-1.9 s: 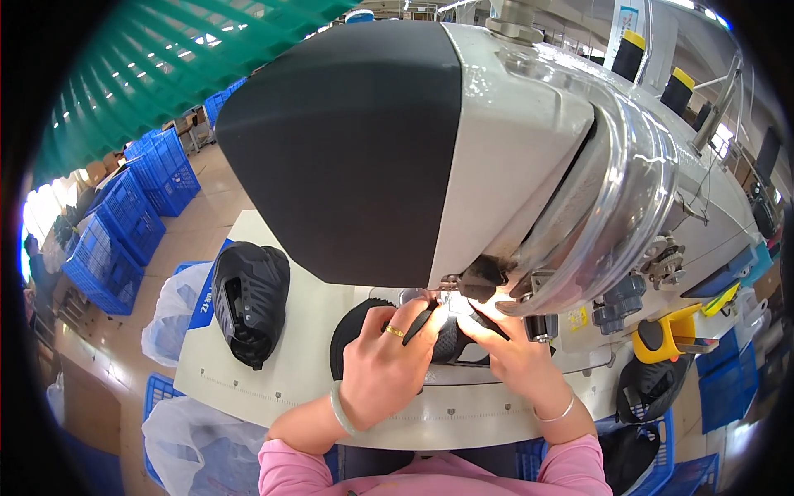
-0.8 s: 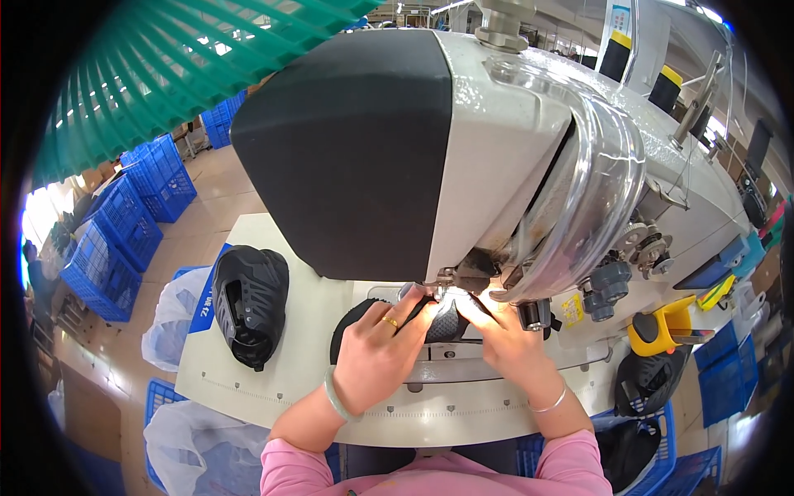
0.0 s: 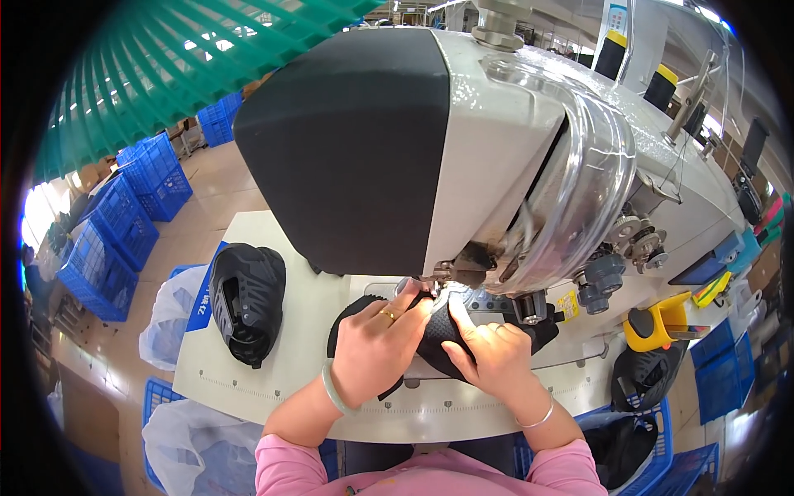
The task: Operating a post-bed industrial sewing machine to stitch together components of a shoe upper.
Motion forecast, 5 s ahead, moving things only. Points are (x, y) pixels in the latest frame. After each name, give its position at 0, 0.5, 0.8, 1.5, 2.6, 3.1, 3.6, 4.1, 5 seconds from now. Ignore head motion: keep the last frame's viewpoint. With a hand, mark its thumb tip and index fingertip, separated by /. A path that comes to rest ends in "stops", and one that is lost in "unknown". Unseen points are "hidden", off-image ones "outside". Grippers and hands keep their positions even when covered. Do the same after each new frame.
black shoe upper: (469, 337) (467, 331) (471, 328) (472, 323) (475, 321) (471, 326) (473, 322) (471, 329) (477, 322)
curved black fabric piece: (404, 347) (414, 352) (424, 352) (444, 350) (457, 342) (452, 310) (460, 338) (451, 321) (453, 336)
left hand: (418, 321)/(422, 307) (424, 324)/(425, 310) (407, 351)/(426, 314) (401, 343)/(430, 315) (416, 332)/(430, 308) (415, 314)/(422, 298) (415, 333)/(430, 313) (414, 319)/(423, 306) (413, 330)/(429, 306)
right hand: (445, 344)/(453, 305) (457, 328)/(466, 307) (463, 321)/(479, 309) (450, 346)/(441, 316) (455, 351)/(446, 323) (470, 331)/(450, 318) (465, 335)/(453, 314) (468, 334)/(452, 320) (463, 341)/(447, 323)

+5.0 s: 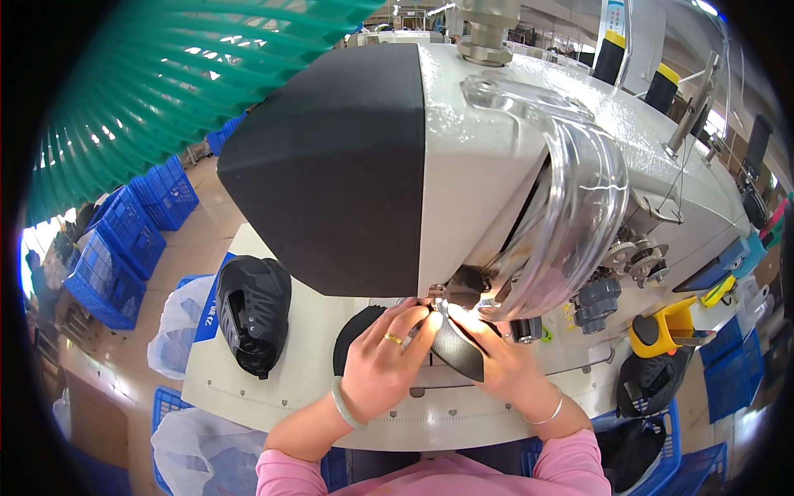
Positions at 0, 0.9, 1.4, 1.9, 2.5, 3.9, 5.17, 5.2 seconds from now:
black shoe upper: (479, 332) (473, 336) (473, 337) (470, 348) (466, 349) (469, 348) (470, 339) (470, 338)
curved black fabric piece: (455, 347) (455, 345) (455, 342) (456, 331) (452, 340) (451, 340) (447, 325) (447, 317)
right hand: (467, 351)/(450, 334) (462, 362)/(449, 336) (457, 355)/(447, 330) (440, 362)/(440, 343) (452, 360)/(447, 338) (450, 363)/(454, 351) (445, 356)/(443, 330) (443, 354)/(441, 328)

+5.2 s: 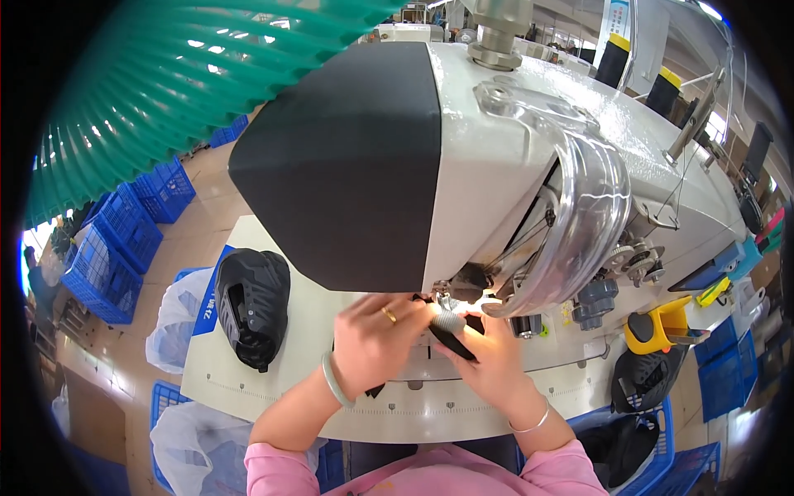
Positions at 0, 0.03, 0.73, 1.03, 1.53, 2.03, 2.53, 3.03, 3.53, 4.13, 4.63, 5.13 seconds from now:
black shoe upper: (469, 332) (470, 332) (471, 334) (472, 330) (482, 328) (483, 326) (484, 329) (484, 329) (487, 333) (484, 331) (482, 331) (477, 326)
curved black fabric piece: (447, 319) (447, 311) (443, 329) (442, 325) (442, 312) (443, 321) (441, 312) (437, 313) (437, 310) (435, 308) stops
left hand: (415, 325)/(431, 310) (417, 322)/(429, 308) (414, 336)/(427, 318) (415, 332)/(428, 310) (418, 325)/(425, 305) (417, 334)/(430, 311) (416, 329)/(428, 311) (415, 335)/(427, 316) (421, 327)/(430, 316) (411, 319)/(427, 310) (417, 312)/(425, 304) (411, 309)/(426, 302)
right hand: (445, 349)/(442, 324) (443, 347)/(440, 321) (451, 356)/(452, 344) (447, 349)/(450, 339) (458, 350)/(447, 325) (454, 352)/(450, 327) (444, 349)/(447, 329) (433, 352)/(442, 324) (455, 336)/(455, 303) (445, 326)/(452, 308) (449, 324)/(457, 300) (449, 312)/(460, 321)

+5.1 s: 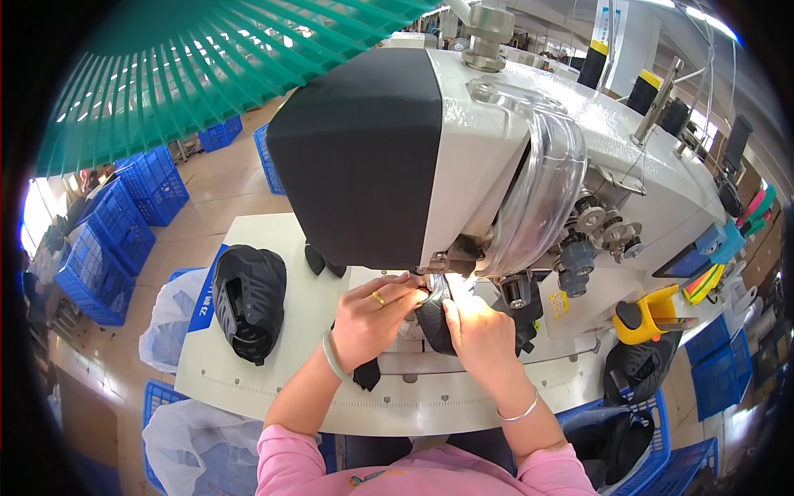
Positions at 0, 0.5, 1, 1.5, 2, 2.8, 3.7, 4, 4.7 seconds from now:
black shoe upper: (469, 317) (459, 312) (436, 299) (425, 289) (422, 280) (406, 374) (419, 405) (416, 402) (398, 404)
curved black fabric piece: (431, 295) (430, 297) (417, 290) hidden hidden (399, 328) hidden hidden hidden
left hand: (405, 301)/(420, 294) (413, 306)/(424, 295) (400, 267)/(399, 260) (401, 271)/(401, 272) (400, 260)/(402, 256) (382, 328)/(369, 328) (421, 352)/(429, 361) (413, 352)/(424, 355) (380, 371)/(406, 359)
right hand: (442, 305)/(453, 314) (453, 295)/(454, 294) (446, 292)/(453, 272) (463, 314)/(451, 281) (467, 310)/(462, 293) (402, 344)/(389, 310) (445, 335)/(441, 363) (440, 336)/(435, 361) (419, 345)/(409, 349)

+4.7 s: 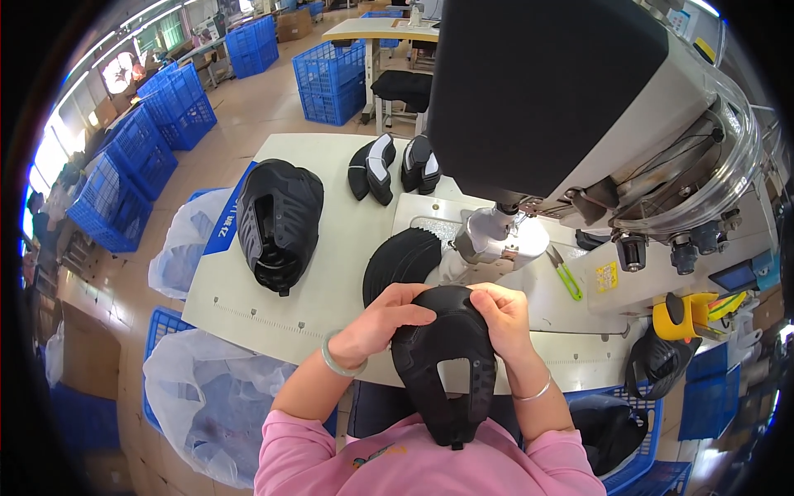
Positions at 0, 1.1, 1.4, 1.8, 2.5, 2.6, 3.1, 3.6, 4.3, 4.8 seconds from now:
black shoe upper: (445, 357) (275, 221) (279, 226) stops
black shoe upper: (659, 363) (653, 369) (649, 366) (512, 376) (506, 277) (511, 280) (513, 283) (511, 282) (516, 281) (521, 270)
curved black fabric piece: (398, 262) (398, 262) (398, 262) (395, 278) (452, 287) (460, 282) (466, 276) (473, 265) (469, 270) (476, 265)
left hand: (424, 316)/(450, 306) (254, 168)/(250, 148) (317, 221)/(323, 197) (417, 279)/(425, 241) (453, 291)/(476, 254) (464, 288)/(490, 257) (471, 282)/(492, 258) (473, 279)/(494, 254) (470, 273)/(489, 254) (473, 264)/(496, 244)
right hand: (469, 293)/(455, 295) (641, 381)/(674, 372) (656, 406)/(668, 387) (546, 377)/(526, 353) (518, 294)/(509, 268) (519, 293)/(509, 267) (525, 300)/(509, 267) (538, 293)/(510, 267) (527, 285)/(508, 266) (539, 276)/(518, 257)

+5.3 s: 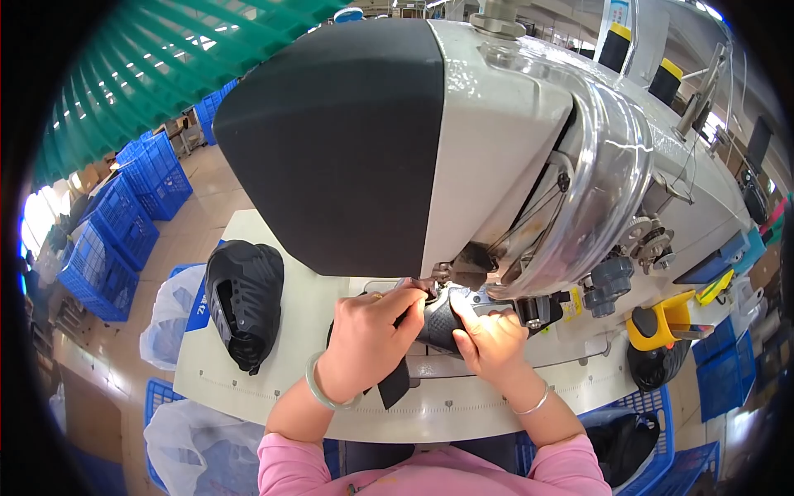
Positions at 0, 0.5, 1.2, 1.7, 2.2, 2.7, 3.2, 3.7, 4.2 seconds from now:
curved black fabric piece: (399, 355) (411, 354) (431, 355) (447, 350) (455, 334) (453, 345) (457, 340) stops
left hand: (414, 315)/(418, 302) (422, 320)/(422, 306) (384, 341)/(421, 319) (398, 336)/(427, 313) (409, 321)/(425, 305) (411, 335)/(428, 317) (412, 326)/(427, 306) stops
right hand: (450, 331)/(455, 301) (459, 324)/(458, 305) (471, 305)/(471, 296) (459, 336)/(450, 298) (478, 349)/(459, 326) (462, 353)/(452, 327) (462, 334)/(451, 316) (468, 337)/(455, 320) (463, 342)/(449, 318)

